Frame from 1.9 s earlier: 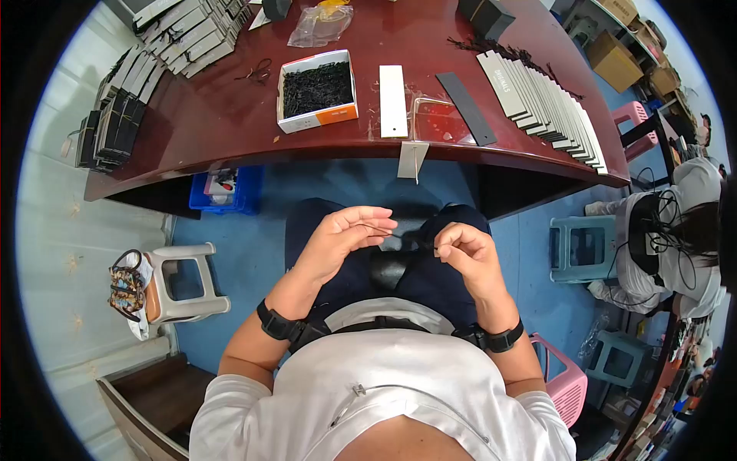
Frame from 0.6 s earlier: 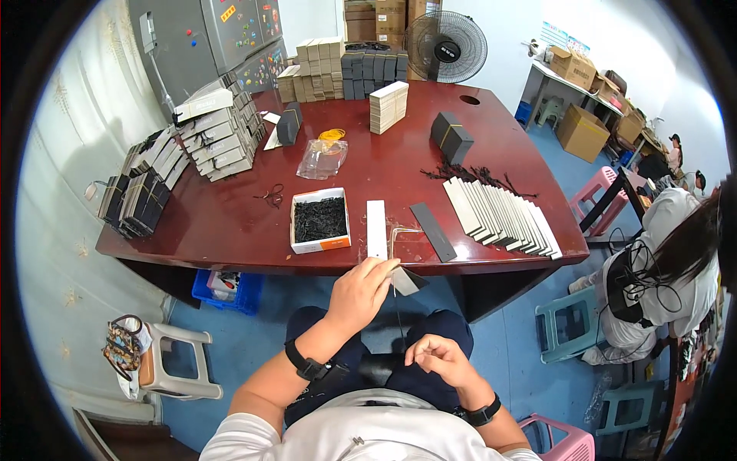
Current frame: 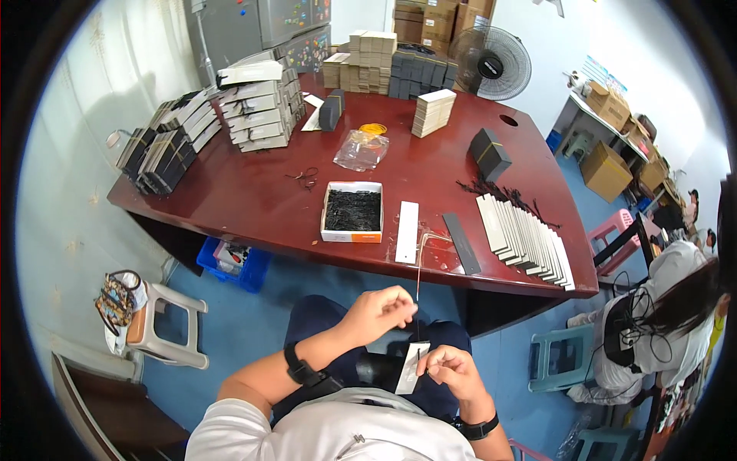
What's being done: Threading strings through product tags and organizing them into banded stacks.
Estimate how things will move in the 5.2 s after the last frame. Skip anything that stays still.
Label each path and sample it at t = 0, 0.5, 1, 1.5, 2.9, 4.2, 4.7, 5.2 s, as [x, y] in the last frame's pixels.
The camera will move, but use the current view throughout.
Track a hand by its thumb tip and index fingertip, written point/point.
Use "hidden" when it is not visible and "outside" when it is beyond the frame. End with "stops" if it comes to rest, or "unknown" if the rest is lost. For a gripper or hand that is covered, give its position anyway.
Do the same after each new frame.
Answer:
white product tag with black backing: [411, 368] [416, 349] [407, 366] [407, 372] [488, 212] [486, 219] stops
white product tag: [408, 232] [408, 232] [408, 232] [408, 232] [408, 232] [357, 314] [377, 328] [388, 333]
black product tag: [462, 243] [462, 243] [462, 243] [462, 243] [462, 243] [402, 339] [409, 314] [414, 308]
black tag string: [418, 331] [425, 314] [413, 334] [406, 343] [477, 185] hidden hidden hidden
left hand: [411, 310]/[410, 311] [415, 281]/[421, 295] [412, 337]/[430, 331] [408, 328]/[414, 331] [360, 315]/[370, 315] [346, 297]/[357, 282] [372, 315]/[378, 306] [391, 321]/[397, 312]
right hand: [430, 369]/[427, 370] [439, 352]/[438, 353] [434, 343]/[439, 340] [408, 368]/[393, 353] [489, 222]/[498, 214] [415, 334]/[419, 325] [410, 306]/[419, 304] [417, 305]/[424, 301]

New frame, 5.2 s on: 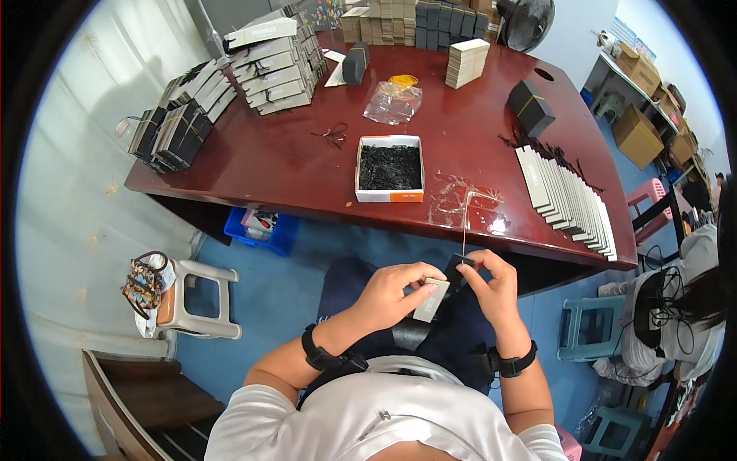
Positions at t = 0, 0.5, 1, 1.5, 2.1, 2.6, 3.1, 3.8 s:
white product tag: [431, 301] [460, 267] [463, 263] [461, 246] stops
black product tag: [457, 272] [463, 245] [469, 237] hidden hidden hidden hidden hidden
black tag string: [334, 134] [334, 134] [334, 134] [331, 134] [324, 132] [400, 294] [412, 318] [442, 297]
left hand: [433, 288]/[440, 278] [462, 270]/[465, 259] [456, 258]/[472, 245] [302, 140]/[305, 132] [299, 117]/[296, 119] [385, 295]/[381, 289] [369, 318]/[365, 311] [424, 294]/[438, 282]
right hand: [460, 269]/[468, 264] [479, 250]/[487, 248] [471, 251]/[476, 248] [471, 262]/[479, 266] [470, 286]/[479, 290] [421, 323]/[423, 261] [452, 324]/[448, 323] [485, 293]/[481, 298]

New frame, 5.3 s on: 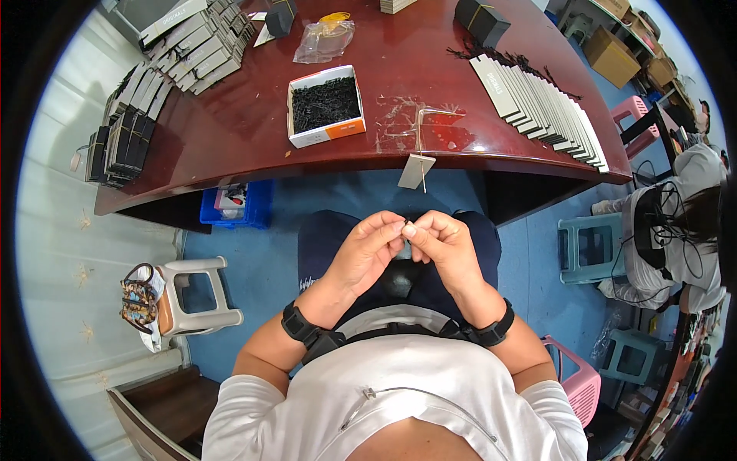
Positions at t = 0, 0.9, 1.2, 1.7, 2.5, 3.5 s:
black tag string: [408, 228] [409, 236] [413, 236] [409, 238] [416, 244] [429, 207]
left hand: [394, 224]/[402, 222] [400, 241]/[403, 236] [407, 243]/[415, 232] [402, 237]/[404, 235] [336, 114]/[332, 107] [417, 221]/[409, 207]
right hand: [408, 229]/[407, 235] [421, 228]/[415, 224] [420, 239]/[408, 207] [414, 241]/[408, 219] [421, 250]/[424, 253] [432, 212]/[432, 212]

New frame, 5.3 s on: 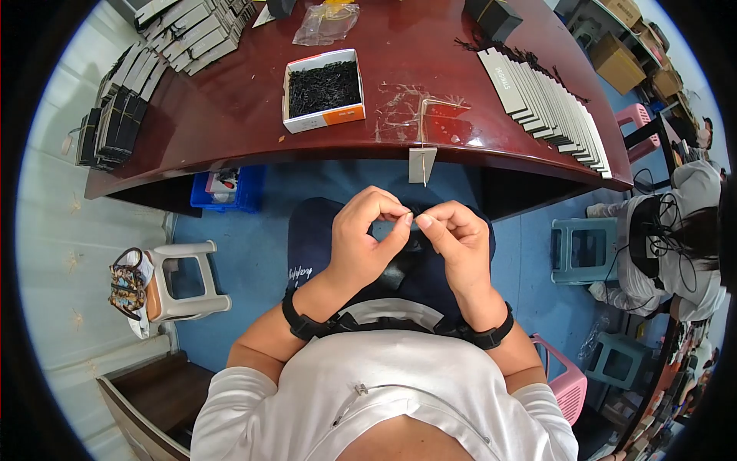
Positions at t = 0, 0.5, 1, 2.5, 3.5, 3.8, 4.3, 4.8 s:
black tag string: [415, 220] [415, 218] [415, 220] [414, 230] [409, 232] [407, 238] [399, 235] [400, 238]
small black string fastener: [410, 216] [411, 215] [412, 217] [412, 228] [409, 230] [405, 231] [399, 233] hidden
left hand: [407, 216]/[399, 214] [404, 218]/[398, 216] [404, 220]/[400, 216] [402, 233]/[408, 224] [403, 242]/[416, 224] [398, 241]/[405, 236] [387, 222]/[396, 222] [391, 220]/[393, 218]
right hand: [422, 219]/[423, 225] [421, 219]/[421, 219] [420, 222]/[422, 225] [414, 234]/[418, 230] [411, 239]/[411, 237] [407, 242]/[407, 240] [401, 243]/[400, 239] [408, 240]/[410, 237]

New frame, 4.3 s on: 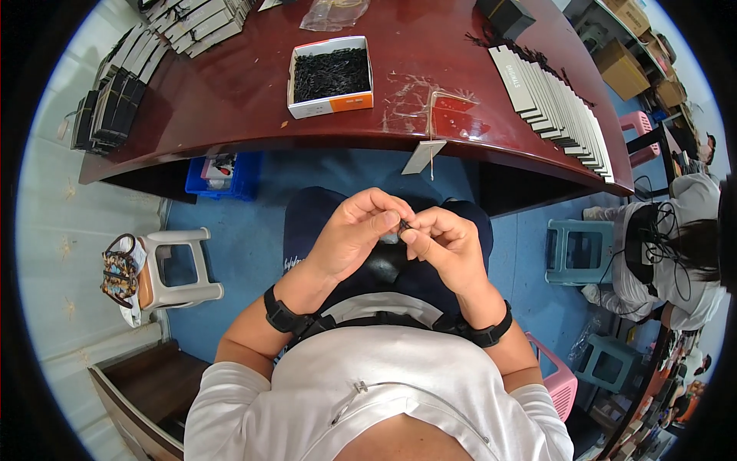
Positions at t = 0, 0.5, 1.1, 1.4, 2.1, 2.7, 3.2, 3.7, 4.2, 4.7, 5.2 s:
black tag string: [403, 228] [403, 232] [399, 223] [398, 221] [400, 235] [401, 225] [396, 219] [393, 211] [394, 213] [402, 228] [386, 224]
small black string fastener: [403, 227] hidden hidden hidden hidden [414, 241] [414, 234] [410, 232] [412, 232] [424, 233] [414, 246]
left hand: [392, 214]/[400, 216] [395, 213]/[397, 211] [407, 232]/[408, 230] [403, 235]/[399, 230] [403, 252]/[395, 249] [405, 241]/[397, 238] [404, 238]/[389, 231] [404, 236]/[391, 230] [403, 237]/[394, 236] [383, 215]/[381, 216] [371, 199]/[386, 210]
right hand: [404, 237]/[403, 233] [411, 234]/[413, 231] [400, 226]/[408, 217] [425, 241]/[422, 228] [421, 257]/[420, 250] [421, 250]/[425, 244] [418, 244]/[421, 230] [412, 241]/[414, 238] [417, 237]/[414, 233] [433, 237]/[434, 235] [433, 257]/[436, 256]

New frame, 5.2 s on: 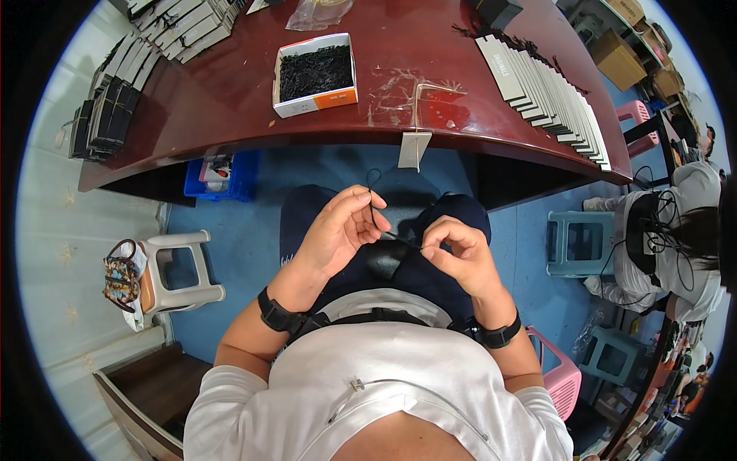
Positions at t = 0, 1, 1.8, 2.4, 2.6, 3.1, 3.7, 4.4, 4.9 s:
white product tag: [413, 150] [413, 150] [422, 261] [430, 213] [464, 190] [553, 216] [535, 187] [495, 152] [478, 68]
black product tag: hidden hidden hidden [443, 176] [469, 183] hidden hidden hidden hidden
black tag string: [375, 219] [425, 206] [422, 247] [428, 177] [456, 164] [551, 187] [527, 107] [452, 94] [459, 36]
small black string fastener: [405, 241] hidden [426, 275] [439, 226] hidden hidden hidden hidden hidden
left hand: [359, 194]/[376, 205] [399, 159]/[406, 169] [415, 204]/[414, 210] [399, 124]/[419, 128] [452, 148]/[476, 148] [561, 184]/[569, 197] [528, 57]/[533, 62] [439, 94]/[442, 89] [452, 24]/[454, 24]
right hand: [424, 252]/[427, 250] [441, 246]/[443, 242] [434, 295]/[434, 290] [446, 253]/[449, 246] [484, 232]/[492, 225] [557, 204]/[556, 170] [534, 185]/[517, 183] [501, 167]/[491, 177] [490, 79]/[502, 79]

